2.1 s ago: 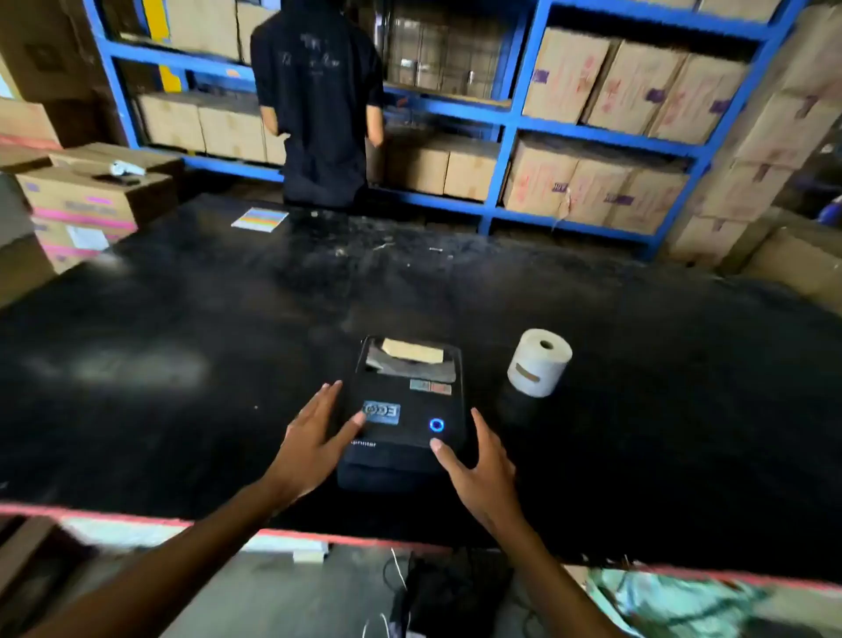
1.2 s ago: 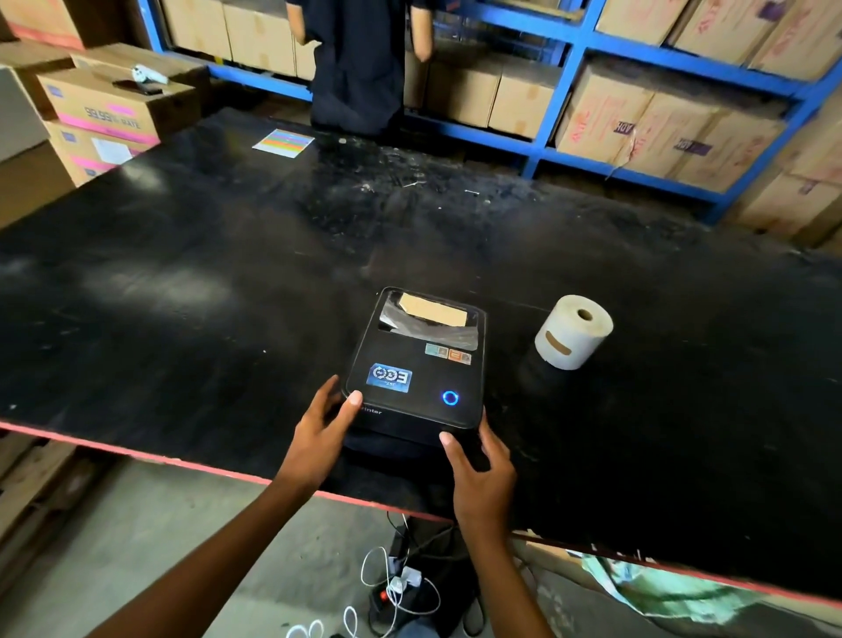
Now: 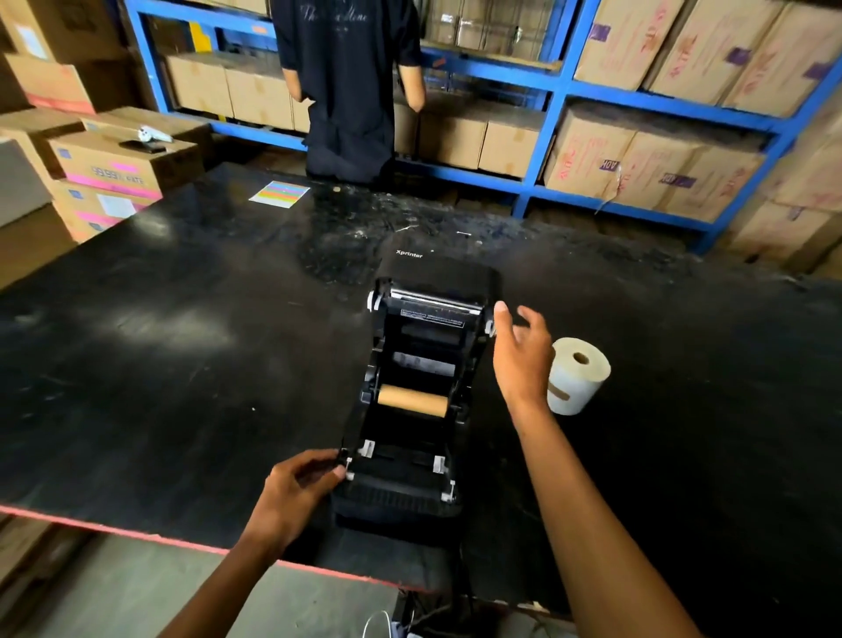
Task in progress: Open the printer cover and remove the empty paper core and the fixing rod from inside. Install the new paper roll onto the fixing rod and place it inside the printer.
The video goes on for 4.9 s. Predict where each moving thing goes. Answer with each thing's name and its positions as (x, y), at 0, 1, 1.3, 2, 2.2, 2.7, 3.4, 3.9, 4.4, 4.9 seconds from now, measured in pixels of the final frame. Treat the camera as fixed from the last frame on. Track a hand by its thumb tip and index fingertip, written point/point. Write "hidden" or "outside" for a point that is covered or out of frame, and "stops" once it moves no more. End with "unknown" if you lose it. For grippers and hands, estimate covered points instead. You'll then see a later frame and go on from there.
brown cardboard paper core: (413, 400) (443, 361) (527, 380) (606, 469) (593, 478) (551, 439) (557, 462) stops
black fixing rod: hidden (443, 362) (525, 381) (601, 471) (589, 481) (598, 460) (569, 493) stops
white paper roll: (575, 376) (575, 376) (575, 376) (575, 376) (575, 376) (575, 376) (575, 376) (571, 373) (615, 408) (627, 414)
tan tape strip: (558, 392) (558, 392) (558, 392) (558, 392) (558, 392) (558, 392) (558, 392) (585, 396) (617, 401) (651, 418)
black plastic roll guide tab: (376, 392) (402, 353) (485, 365) (550, 421) (543, 434) (546, 422) hidden hidden hidden hidden
left hand: (340, 478)/(342, 458) (412, 373)/(401, 336) (483, 381)/(484, 346) (545, 434)/(549, 410) (534, 441)/(535, 425) (549, 444)/(544, 430) (559, 402)/(538, 386) (557, 361)/(563, 376) (611, 379)/(611, 402) (641, 399)/(632, 415)
right hand: (501, 302)/(515, 305) (473, 374)/(484, 349) (557, 396)/(574, 378) (643, 474)/(639, 456) (625, 479)/(620, 463) (641, 465)/(634, 457) (615, 415)/(619, 396) (570, 379)/(579, 355) (650, 414)/(648, 411) (672, 406)/(659, 390)

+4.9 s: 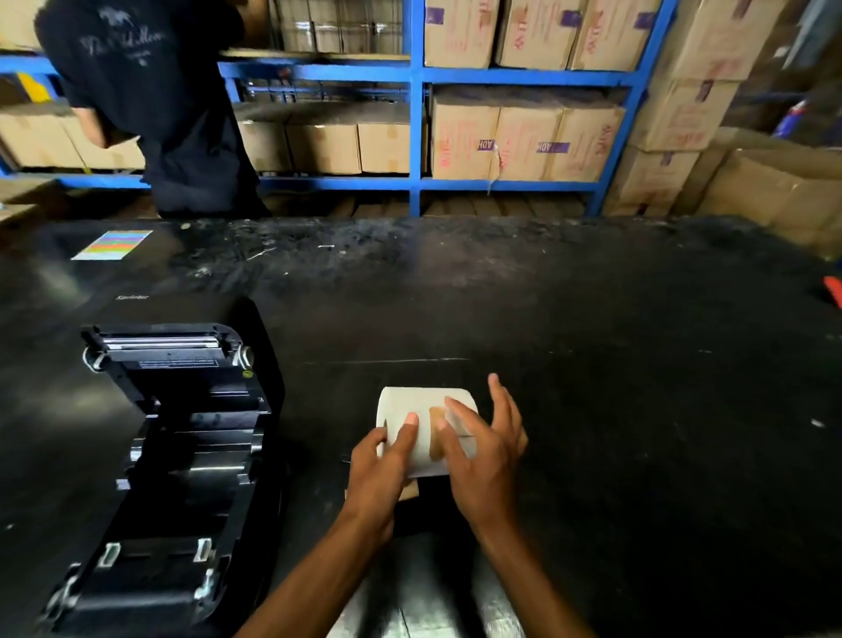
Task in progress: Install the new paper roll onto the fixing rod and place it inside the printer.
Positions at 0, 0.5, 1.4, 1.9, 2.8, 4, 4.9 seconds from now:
black fixing rod: (416, 521) (416, 521) (416, 521) (410, 518) (446, 417) (444, 423) (405, 421)
white paper roll: (425, 429) (418, 439) (384, 463) (366, 467) (387, 424) (449, 426) (410, 421)
tan tape strip: (437, 433) (430, 448) (495, 554) stops
black plastic roll guide tab: hidden hidden hidden hidden hidden (356, 454) (355, 416)
left hand: (417, 415)/(423, 432) (404, 420)/(413, 443) (355, 447)/(373, 462) (335, 454)/(352, 466) (347, 411)/(361, 416) (364, 459)/(360, 428) (354, 429)/(349, 390)
right hand: (440, 419)/(442, 398) (439, 437)/(441, 444) (486, 564)/(490, 515) (441, 505)/(455, 505) (456, 425)/(465, 393) (473, 400)/(464, 398) (429, 392)/(419, 396)

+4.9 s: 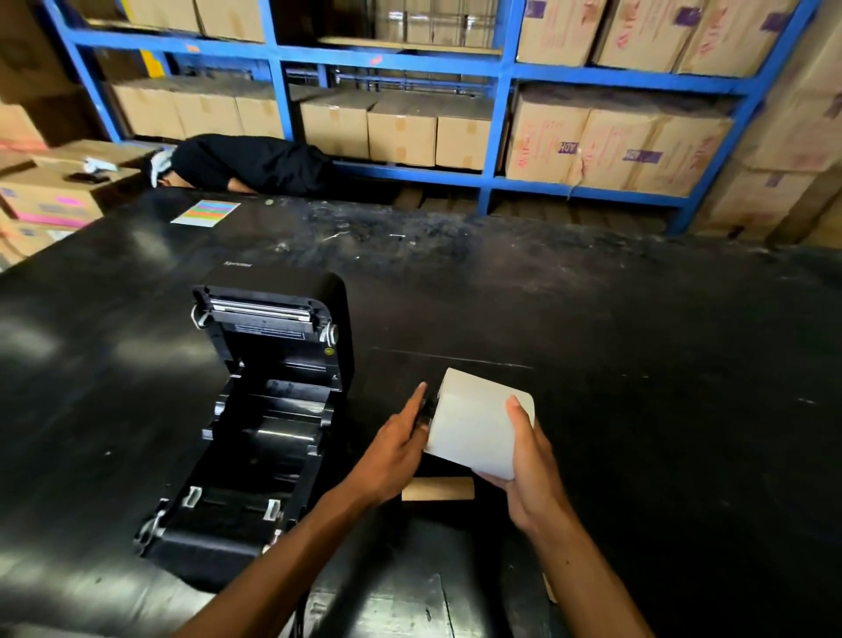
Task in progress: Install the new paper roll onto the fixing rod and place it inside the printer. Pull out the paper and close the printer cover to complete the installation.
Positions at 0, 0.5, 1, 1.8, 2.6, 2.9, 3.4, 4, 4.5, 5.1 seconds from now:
black fixing rod: (474, 421) (426, 424) hidden hidden hidden hidden hidden hidden hidden hidden
white paper roll: (479, 422) (429, 428) (335, 434) (211, 432) (254, 433) (254, 433) (252, 434) (244, 437) (250, 436) (252, 440)
black plastic roll guide tab: (425, 408) (373, 410) (286, 400) hidden hidden hidden hidden hidden hidden hidden
left hand: (424, 420)/(422, 381) (367, 415)/(378, 391) (276, 428)/(285, 403) (184, 422)/(203, 434) (222, 432)/(238, 419) (215, 448)/(219, 448) (213, 455)/(210, 462) (216, 462)/(159, 487) (214, 461)/(180, 485) (202, 472)/(196, 477)
right hand: (508, 397)/(496, 399) (462, 399)/(447, 398) (365, 417)/(366, 397) (204, 412)/(266, 375) (258, 436)/(304, 401) (263, 448)/(307, 419) (279, 471)/(275, 496) (258, 449)/(276, 478) (271, 468)/(270, 492) (272, 486)/(265, 492)

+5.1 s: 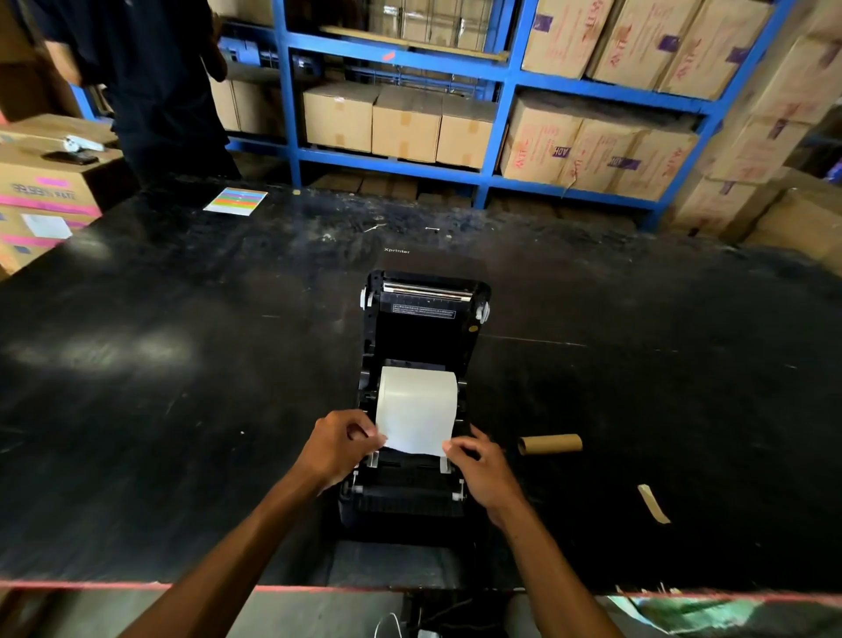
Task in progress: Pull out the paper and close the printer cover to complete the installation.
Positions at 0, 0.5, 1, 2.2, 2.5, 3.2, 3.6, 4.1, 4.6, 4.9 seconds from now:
left hand: (383, 436)/(374, 441) (376, 434)/(375, 443) (367, 440)/(368, 453) (372, 436)/(366, 453) (368, 439)/(366, 452) (372, 438)/(371, 451) (370, 438)/(365, 451) (369, 440)/(368, 449) (381, 506)/(382, 496) (380, 507)/(379, 499)
right hand: (439, 445)/(433, 451) (441, 447)/(437, 455) (442, 447)/(442, 461) (437, 446)/(440, 457) (437, 446)/(438, 460) (438, 443)/(436, 453) (439, 459)/(445, 452) (437, 503)/(433, 487) (451, 502)/(444, 499) (442, 509)/(443, 495)

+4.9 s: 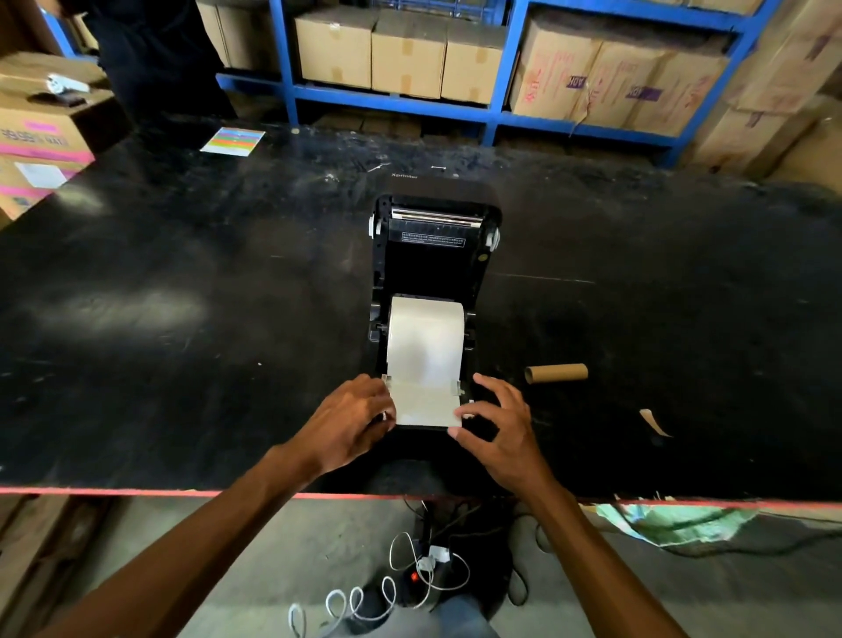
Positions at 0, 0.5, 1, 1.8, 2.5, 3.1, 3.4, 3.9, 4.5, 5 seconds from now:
black label printer cover: (434, 232) (434, 232) (434, 232) (434, 232) (432, 230) (431, 312) (428, 343) stops
left hand: (394, 423)/(393, 417) (397, 416)/(398, 412) (390, 442)/(390, 448) (392, 493)/(386, 493) (337, 385)/(358, 411) (324, 371)/(343, 398) (361, 360)/(344, 372) (366, 384)/(371, 403) stops
right hand: (453, 426)/(454, 413) (457, 406)/(455, 405) (453, 433)/(457, 442) (448, 491)/(452, 493) (462, 212)/(479, 181) (473, 354)/(504, 302) (458, 413)/(496, 344) (475, 397)/(468, 384) stops

